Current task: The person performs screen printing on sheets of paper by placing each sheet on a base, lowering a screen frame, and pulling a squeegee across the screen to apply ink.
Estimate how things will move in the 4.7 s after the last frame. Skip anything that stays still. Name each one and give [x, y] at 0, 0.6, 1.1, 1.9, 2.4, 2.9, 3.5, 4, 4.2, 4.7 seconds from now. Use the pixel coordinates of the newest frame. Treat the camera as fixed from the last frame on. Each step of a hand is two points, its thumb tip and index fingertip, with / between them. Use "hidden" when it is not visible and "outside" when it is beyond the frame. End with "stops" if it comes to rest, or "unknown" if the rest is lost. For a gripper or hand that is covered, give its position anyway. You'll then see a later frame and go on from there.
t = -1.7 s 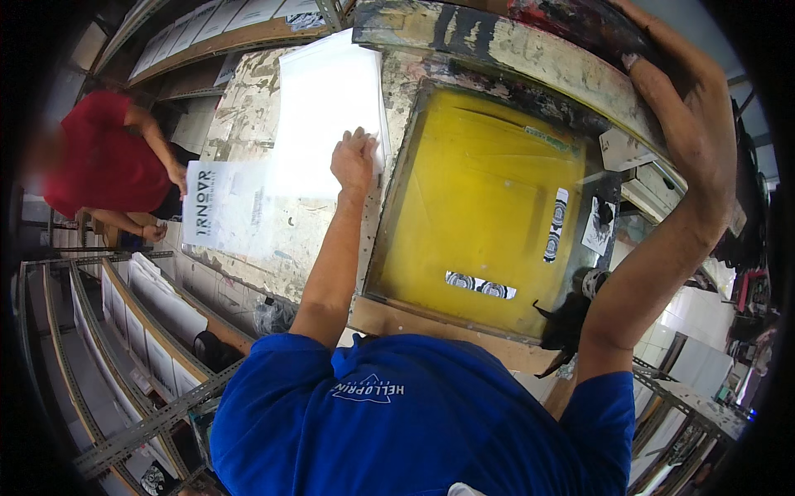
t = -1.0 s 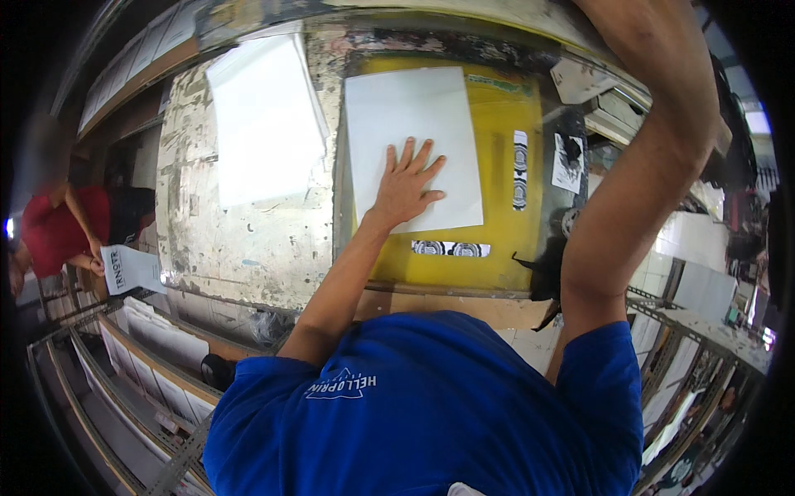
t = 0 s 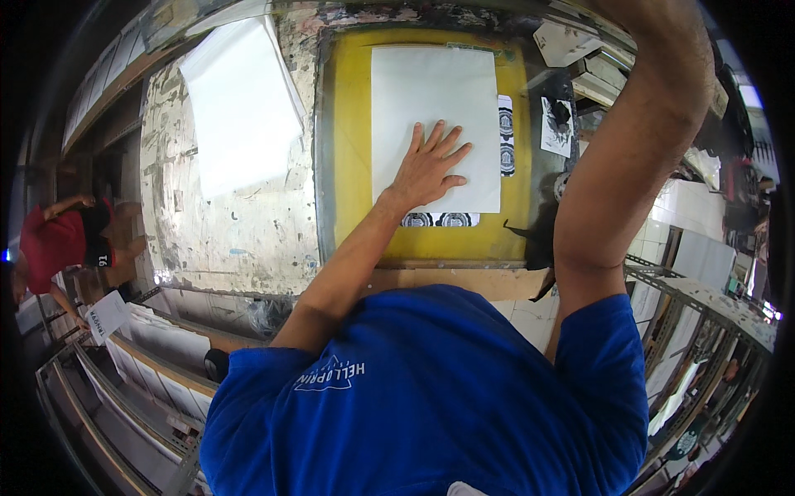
red screen printing frame: [410, 5] [428, 115] [428, 114] [424, 114] [429, 119] [415, 88] outside outside outside outside
ink-stained red squeegee: hidden [415, 185] [443, 179] [437, 10] [450, 34] [423, 139] hidden hidden hidden outside
white paper sheet: [435, 130] hidden hidden hidden hidden [408, 216] [439, 128] [436, 119] [391, 123] [236, 176]
left hand: [465, 181]/[470, 145] [358, 234]/[306, 184] [368, 242]/[334, 208] [374, 249]/[335, 211] [373, 248]/[329, 213] [305, 206]/[250, 164] [374, 59]/[368, 45] [357, 63]/[353, 62] [291, 96]/[290, 94] [177, 229]/[177, 229]

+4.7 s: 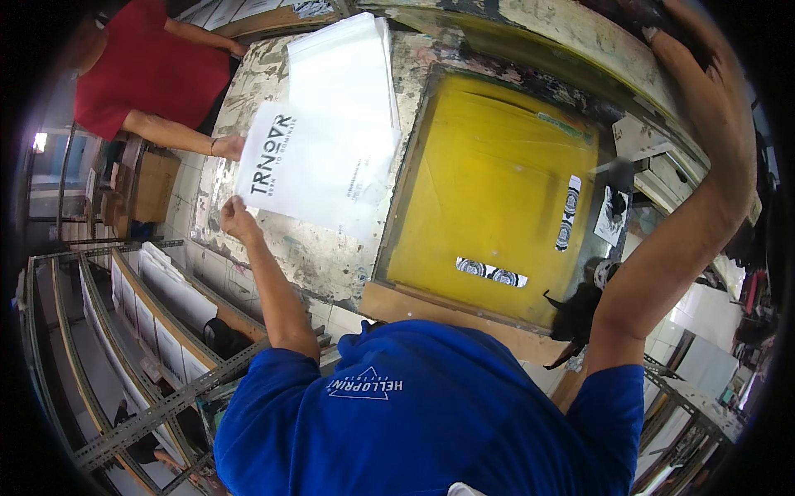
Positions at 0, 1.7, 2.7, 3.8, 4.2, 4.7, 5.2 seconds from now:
red screen printing frame: [559, 37] [580, 87] [541, 119] [510, 174] [504, 175] [507, 173] [525, 170]
ink-stained red squeegee: [627, 12] hidden [562, 99] [524, 161] [533, 91] [530, 125] [505, 249]
white paper sheet: [317, 171] [294, 151] hidden hidden hidden hidden hidden
white paper sheet: [340, 81] [511, 181] [521, 206] hidden hidden hidden hidden
left hand: [235, 197]/[236, 196] [513, 238]/[526, 208] [488, 232]/[447, 147] [420, 275]/[401, 233] [421, 279]/[401, 233] [422, 278]/[396, 234] [419, 251]/[378, 204]
right hand: [652, 37]/outside [655, 40]/[630, 2] [613, 143]/[609, 74] [519, 169]/[513, 130] [527, 102]/[521, 68] [527, 130]/[512, 107] [520, 280]/[519, 224]

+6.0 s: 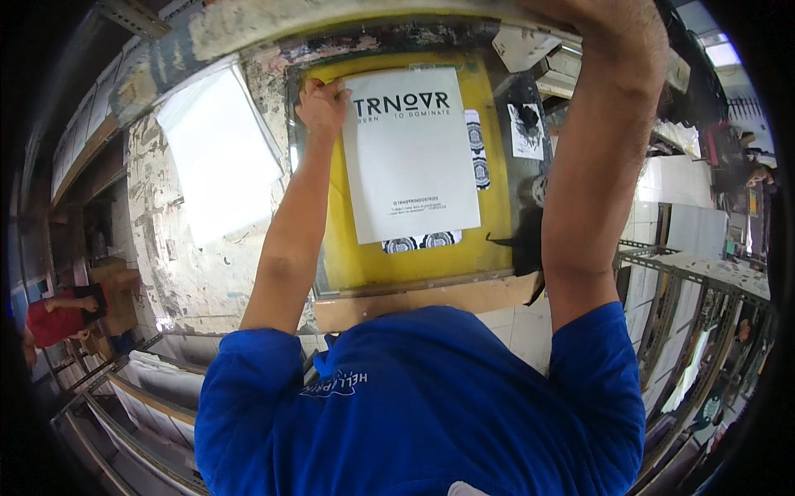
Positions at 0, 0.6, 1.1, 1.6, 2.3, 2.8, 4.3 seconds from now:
red screen printing frame: [360, 15] [337, 42] [318, 27] [307, 34] [287, 7] [318, 24] [354, 106]
ink-stained red squeegee: hidden hidden hidden hidden outside hidden [378, 69]
white paper sheet: [412, 155] [386, 152] [228, 213] [191, 248] [138, 292] [138, 292] hidden
white paper sheet: [217, 151] [217, 151] [217, 151] [217, 151] [208, 152] [314, 163] [394, 190]
left hand: [346, 93]/[337, 81] [293, 103]/[292, 104] [170, 230]/[172, 229] [146, 295]/[147, 300] [259, 158]/[256, 160] [363, 192]/[351, 164] [346, 224]/[258, 162]
right hand: outside outside outside outside outside outside [423, 107]/[399, 22]

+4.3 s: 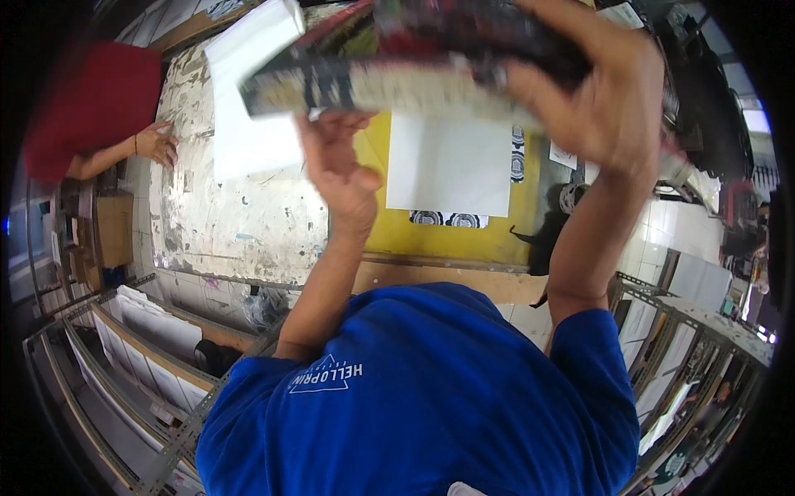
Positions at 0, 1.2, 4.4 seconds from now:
red screen printing frame: [441, 56] [439, 118] hidden
ink-stained red squeegee: [478, 27] [455, 66] hidden
white paper sheet: [450, 149] hidden [298, 137]
left hand: [399, 166]/[317, 95] [379, 244]/[347, 207] [205, 162]/[205, 160]
right hand: [509, 69]/outside [456, 74]/[437, 40] unknown

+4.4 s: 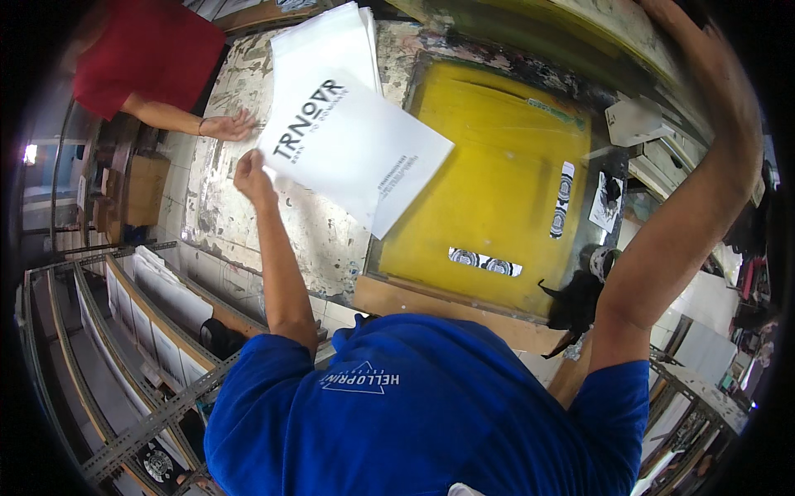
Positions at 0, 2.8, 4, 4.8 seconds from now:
red screen printing frame: hidden [548, 80] [499, 159] [493, 163]
ink-stained red squeegee: hidden hidden [505, 187] [523, 65]
white paper sheet: [325, 40] [506, 182] hidden hidden
left hand: [256, 151]/[256, 149] [512, 233]/[523, 197] [410, 265]/[390, 226] [414, 271]/[389, 229]

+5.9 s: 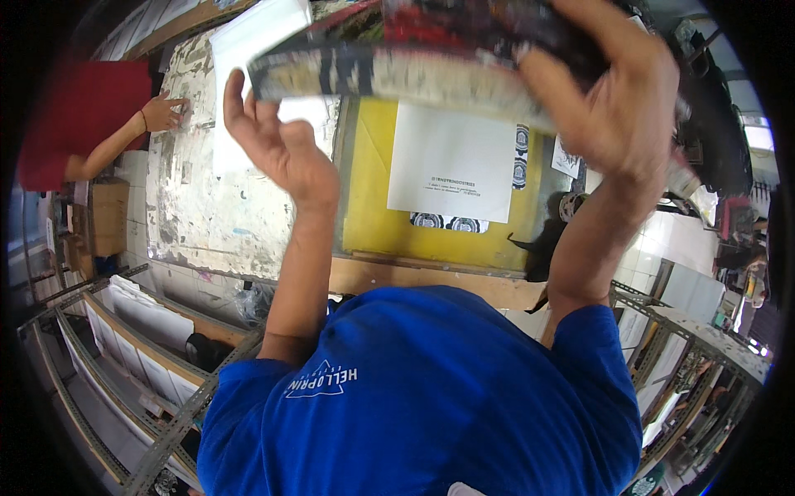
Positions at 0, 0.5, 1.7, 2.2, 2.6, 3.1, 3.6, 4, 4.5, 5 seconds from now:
red screen printing frame: [447, 52] outside outside outside outside outside outside outside outside [448, 68]
ink-stained red squeegee: [484, 27] hidden outside outside outside hidden hidden hidden hidden [468, 49]
white paper sheet: [452, 155] [452, 137] [306, 126] [220, 166] [220, 166] [220, 166] [220, 166] [220, 166] [220, 166] hidden
white paper sheet: [255, 105] [255, 105] [255, 105] [255, 105] [255, 81] [359, 118] [450, 128] [454, 136] [455, 136] [448, 166]
left hand: [284, 111]/[235, 80] [399, 62]/[391, 48] [206, 159]/[209, 159] [262, 113]/[247, 105] [308, 102]/[304, 101] [388, 161]/[377, 134] [464, 187]/[471, 154] [468, 200]/[476, 167] [469, 199]/[479, 166] [379, 192]/[291, 100]

